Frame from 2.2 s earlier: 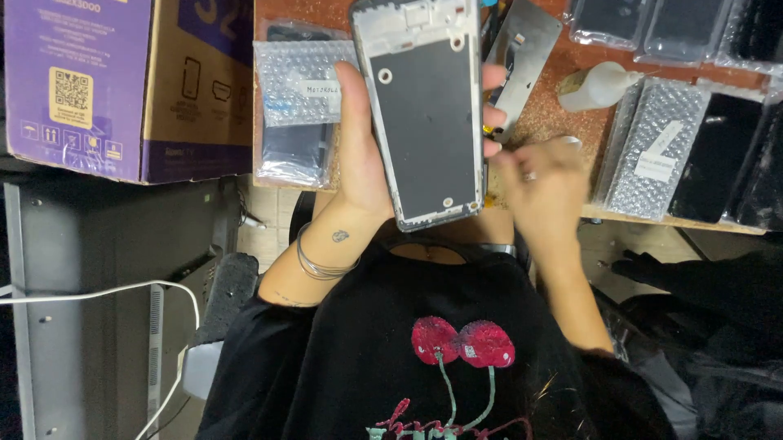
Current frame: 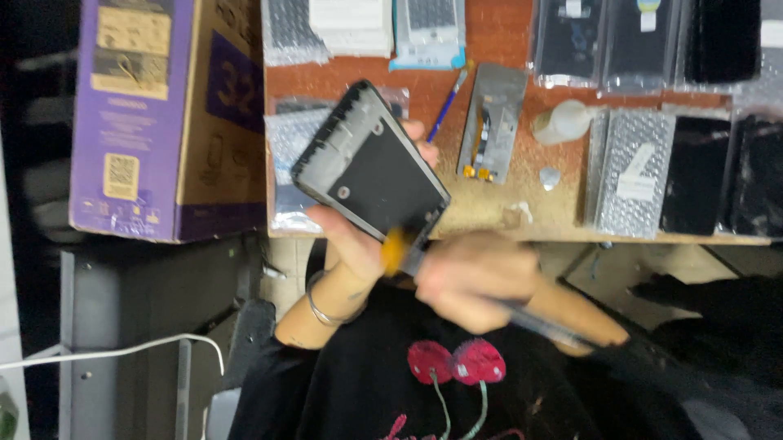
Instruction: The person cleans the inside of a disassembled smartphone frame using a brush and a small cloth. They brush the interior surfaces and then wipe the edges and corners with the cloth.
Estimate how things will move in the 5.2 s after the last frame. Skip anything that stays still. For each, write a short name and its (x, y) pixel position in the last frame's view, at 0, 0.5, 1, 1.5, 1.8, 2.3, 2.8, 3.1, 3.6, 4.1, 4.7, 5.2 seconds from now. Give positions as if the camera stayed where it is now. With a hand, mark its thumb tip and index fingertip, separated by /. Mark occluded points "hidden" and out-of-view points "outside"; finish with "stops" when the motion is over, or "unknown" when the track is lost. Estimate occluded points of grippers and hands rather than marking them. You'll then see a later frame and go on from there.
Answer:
smartphone frame: (372, 169) (391, 175) (410, 173) (417, 187) (394, 188) (406, 188) (417, 195) (406, 184) (370, 166) (383, 161) (378, 142) (341, 148)
long black brush with yellow bristles: (502, 306) (530, 288) (604, 209) (623, 251) (606, 290) (618, 267) (583, 323) (581, 309) (530, 306) (553, 311) (587, 291) (555, 324)
left hand: (305, 213)/(396, 123) (334, 220)/(423, 135) (357, 206)/(420, 140) (364, 212)/(444, 152) (332, 200)/(424, 137) (339, 190)/(424, 150) (358, 201)/(446, 157) (341, 189)/(443, 148) (313, 176)/(397, 117) (321, 154)/(415, 116) (313, 151)/(409, 105) (272, 184)/(366, 104)
right hand: (454, 258)/(461, 263) (431, 248)/(434, 234) (489, 146)/(489, 144) (499, 151)/(491, 153) (490, 212)/(488, 237) (489, 175)/(463, 154) (454, 221)/(442, 204) (446, 228)/(427, 231) (422, 257)/(428, 259) (450, 252)/(445, 251) (475, 234)/(469, 243) (443, 263)/(428, 258)

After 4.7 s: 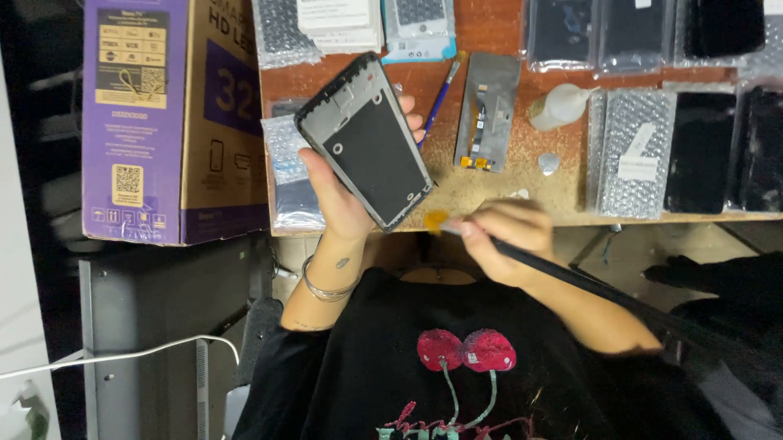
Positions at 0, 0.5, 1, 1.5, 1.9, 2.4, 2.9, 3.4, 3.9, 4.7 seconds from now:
smartphone frame: (365, 142) (326, 148) (333, 165) (322, 157) (357, 157) (339, 159) (330, 165) (364, 174) (422, 203) (415, 197)
long black brush with yellow bristles: (575, 279) (542, 311) (546, 311) (567, 273) (588, 285) (561, 276) (533, 301) (556, 289) (629, 258) (576, 282)
left hand: (302, 153)/(393, 105) (262, 185)/(348, 105) (262, 215)/(346, 110) (248, 207)/(334, 110) (284, 178)/(374, 107) (265, 190)/(353, 110) (264, 219)/(343, 117) (301, 216)/(389, 131) (372, 228)/(456, 167) (368, 206)/(440, 163)
right hand: (463, 227)/(459, 237) (431, 256)/(417, 252) (440, 248)/(422, 243) (475, 199)/(462, 202) (498, 187)/(478, 172) (467, 210)/(461, 222) (444, 232)/(441, 244) (435, 250)/(426, 257) (555, 155)/(509, 170) (492, 187)/(467, 189)

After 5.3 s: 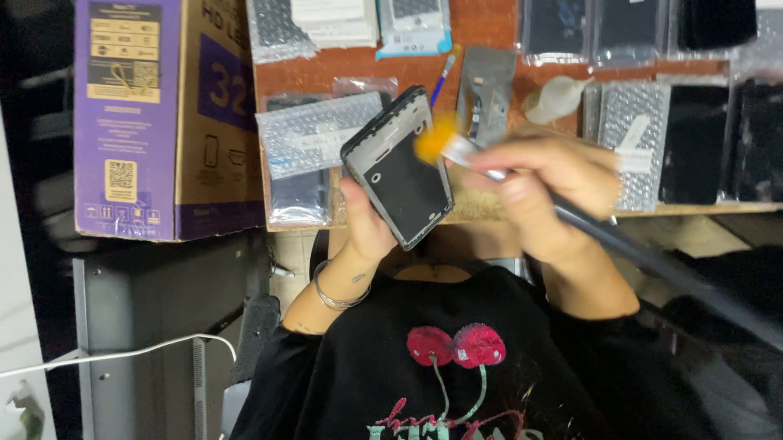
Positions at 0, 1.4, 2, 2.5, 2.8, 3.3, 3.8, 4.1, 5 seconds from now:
smartphone frame: (399, 169) (394, 167) (377, 164) (342, 147) (342, 149) (335, 144) (335, 150) (360, 159) (371, 163)
long black brush with yellow bristles: (593, 229) (573, 243) (560, 288) (556, 291) (537, 285) (527, 286) (547, 262) (551, 254) (588, 230)
left hand: (334, 187)/(421, 132) (344, 181)/(416, 129) (322, 177)/(408, 123) (274, 166)/(363, 95) (275, 188)/(363, 103) (262, 187)/(346, 98) (262, 200)/(345, 101) (304, 210)/(384, 113) (313, 194)/(399, 120)
right hand: (505, 167)/(472, 168) (467, 194)/(432, 210) (428, 241)/(428, 238) (432, 253)/(454, 261) (432, 252)/(426, 253) (451, 229)/(435, 224) (447, 223)/(432, 227) (439, 196)/(446, 209) (465, 203)/(467, 224)

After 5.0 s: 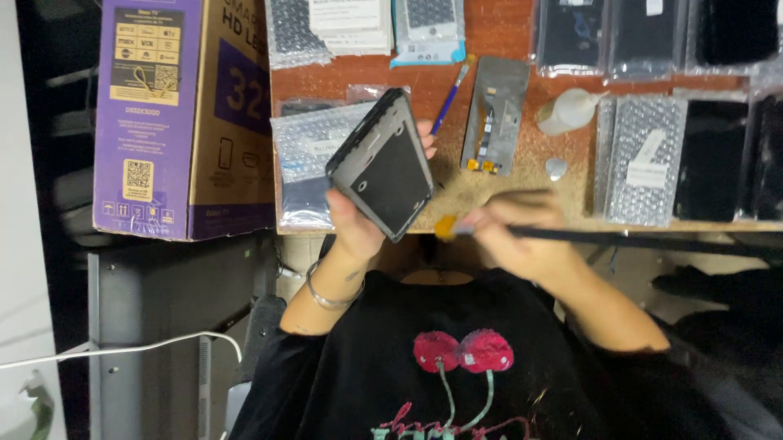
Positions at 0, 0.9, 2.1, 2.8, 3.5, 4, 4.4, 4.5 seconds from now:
smartphone frame: (380, 165) (401, 172) (400, 170) (369, 160) (330, 166) (308, 206) (312, 207) (316, 207)
long black brush with yellow bristles: (599, 238) (540, 345) (570, 281) (525, 345) (535, 228) (491, 128) (442, 78) (433, 92)
left hand: (322, 195)/(410, 123) (349, 213)/(431, 140) (350, 210)/(430, 135) (293, 169)/(397, 114) (218, 225)/(300, 86) (208, 270)/(241, 116) (226, 256)/(240, 106) (236, 239)/(247, 97)
right hand: (474, 208)/(476, 228) (453, 261)/(428, 226) (472, 240)/(455, 242) (431, 276)/(434, 276) (500, 194)/(510, 174) (476, 157)/(481, 175) (436, 130)/(451, 142) (442, 131)/(446, 120)

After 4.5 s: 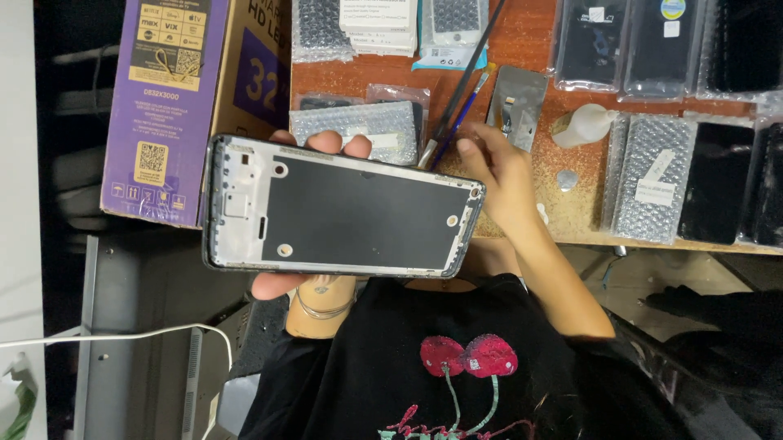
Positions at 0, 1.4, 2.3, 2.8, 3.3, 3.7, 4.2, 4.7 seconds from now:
smartphone frame: (343, 208) (354, 193) (383, 240) (393, 240) (413, 227) (428, 235) (464, 251) (469, 247)
small silver metal pry pick: (566, 180) (566, 180) (566, 180) (566, 180) (566, 180) (569, 183) (592, 177) (521, 206)
left hand: (262, 234)/(285, 94) (329, 265)/(316, 146) (262, 273)/(360, 176) (370, 217)/(409, 174) (389, 186)/(439, 179) (410, 196)/(462, 175) (445, 224)/(494, 168) (468, 233)/(504, 181)
right hand: (466, 141)/(468, 131) (512, 204)/(502, 206) (469, 220)/(461, 192) (508, 124)/(510, 129) (570, 193)/(591, 175) (564, 195)/(581, 182) (582, 189)/(603, 166) (523, 218)/(537, 193)

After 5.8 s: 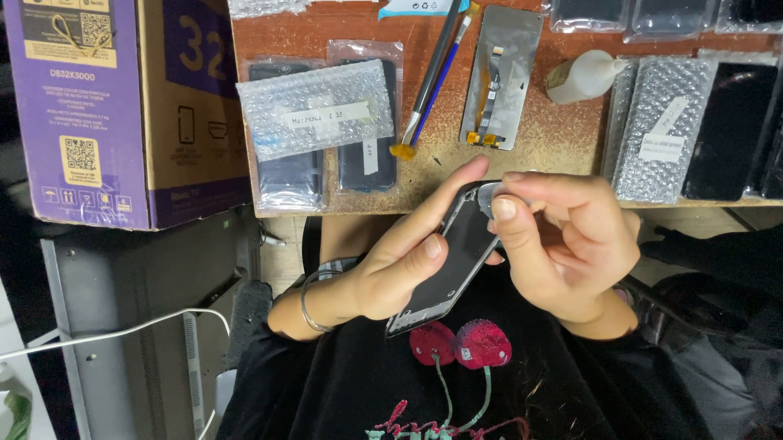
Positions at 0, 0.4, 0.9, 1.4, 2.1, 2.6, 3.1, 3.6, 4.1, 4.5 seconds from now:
smartphone frame: (448, 259) (446, 269) (442, 273) (442, 280) (442, 278) (448, 280) (453, 274) (452, 250) (439, 257) (439, 261)
small silver metal pry pick: (492, 198) (488, 214) (476, 219) (479, 230) (474, 226) (487, 239) (494, 226) (492, 183) (472, 205) (474, 198)
left hand: (442, 242)/(480, 168) (447, 257)/(480, 180) (434, 257)/(473, 178) (437, 266)/(469, 187) (437, 263)/(470, 184) (453, 273)/(483, 199) (452, 256)/(482, 181) (445, 236)/(464, 164) (438, 254)/(468, 179) (431, 245)/(465, 165)
right hand: (504, 204)/(520, 183) (501, 213)/(518, 194) (494, 211)/(507, 193) (494, 215)/(506, 201) (491, 215)/(504, 201) (502, 227)/(513, 212) (503, 217)/(511, 203) (496, 187)/(506, 175) (487, 209)/(491, 194) (480, 213)/(492, 184)

